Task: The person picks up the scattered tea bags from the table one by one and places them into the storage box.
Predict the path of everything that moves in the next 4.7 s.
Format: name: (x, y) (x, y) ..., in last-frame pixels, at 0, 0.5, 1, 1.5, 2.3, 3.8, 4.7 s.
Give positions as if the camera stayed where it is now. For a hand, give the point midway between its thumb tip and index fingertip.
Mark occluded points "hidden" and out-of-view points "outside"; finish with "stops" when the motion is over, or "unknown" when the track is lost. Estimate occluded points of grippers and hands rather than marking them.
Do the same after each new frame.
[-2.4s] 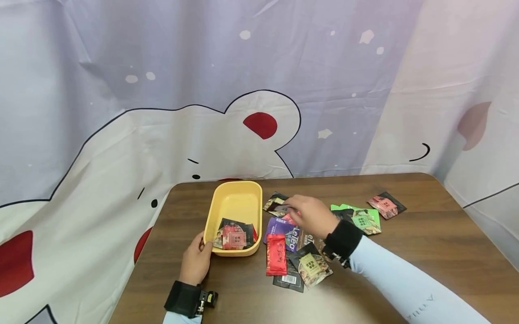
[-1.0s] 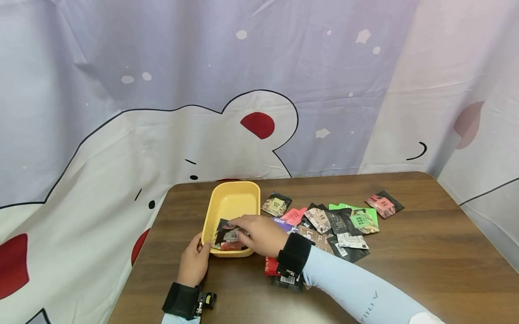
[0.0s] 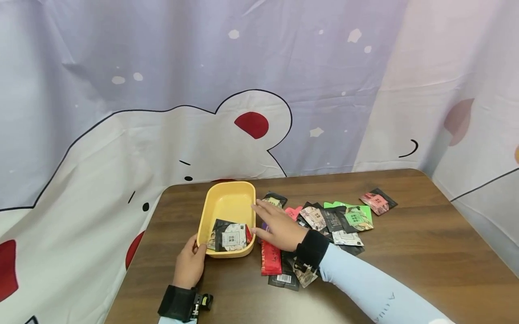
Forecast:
black tea bag with red-pink label: (378, 201) (378, 201) (378, 201) (373, 196) (375, 196) (273, 200) (226, 227)
right hand: (254, 218) (312, 201) (359, 199) (373, 200) (379, 199) (275, 207) (228, 230)

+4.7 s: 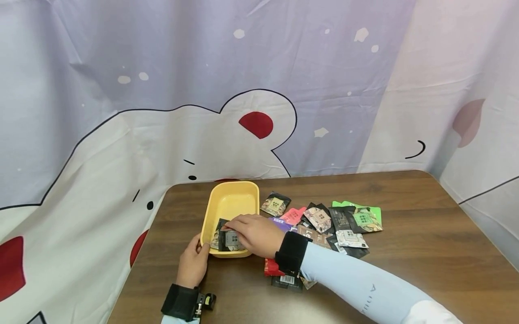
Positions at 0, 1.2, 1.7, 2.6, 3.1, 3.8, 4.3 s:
black tea bag with red-pink label: (230, 227) (239, 234) stops
black tea bag with green label: (367, 219) (367, 219) (367, 219) (367, 219) (362, 216) (363, 214) (331, 210)
right hand: (231, 230) (248, 230) (294, 220) (355, 222) (356, 222) (365, 215) (331, 214)

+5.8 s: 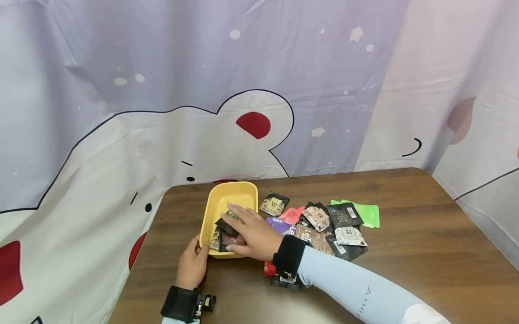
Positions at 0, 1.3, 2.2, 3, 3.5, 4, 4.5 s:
black tea bag with green label: (230, 222) (236, 208) stops
black tea bag with barcode: (345, 214) (345, 214) (337, 215) (337, 215) (341, 210) (328, 201) (281, 207)
right hand: (224, 233) (284, 216) (336, 216) (339, 214) (342, 209) (327, 201) (281, 209)

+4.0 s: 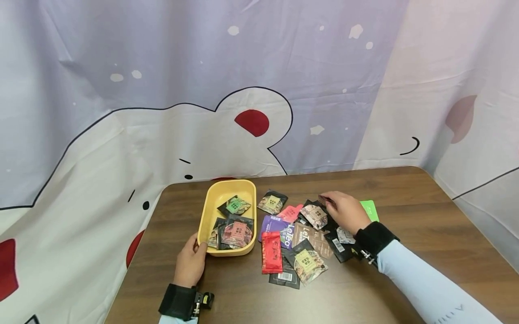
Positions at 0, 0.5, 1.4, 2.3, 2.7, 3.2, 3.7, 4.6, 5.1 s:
black tea bag with barcode: (326, 200) (279, 206) (225, 223) (236, 231) stops
bright green tea packet: (367, 210) (367, 210) (367, 210) (367, 210) (367, 210) (367, 210) (348, 207) (346, 200) (332, 190)
right hand: (326, 199) (279, 207) (221, 224) (223, 224) (247, 218) (310, 208) (353, 209) (357, 204) (339, 193)

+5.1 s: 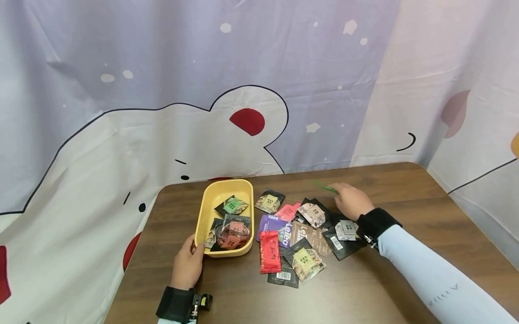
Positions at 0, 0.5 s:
bright green tea packet: (328, 188) (260, 193)
right hand: (336, 191) (271, 194)

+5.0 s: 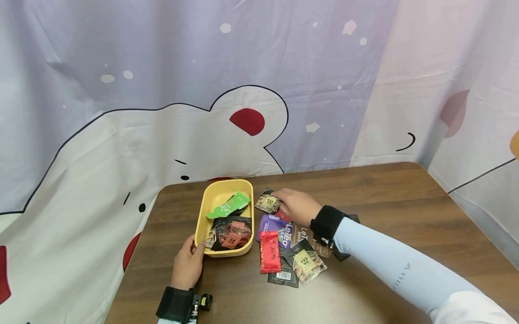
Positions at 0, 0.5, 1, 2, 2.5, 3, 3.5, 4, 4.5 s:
black tea bag with pale pink label: (271, 193) (233, 197) (221, 202) (234, 213) stops
right hand: (276, 200) (239, 201) (224, 206) (230, 206) (265, 202) (313, 216) (343, 234) (346, 235) (350, 230)

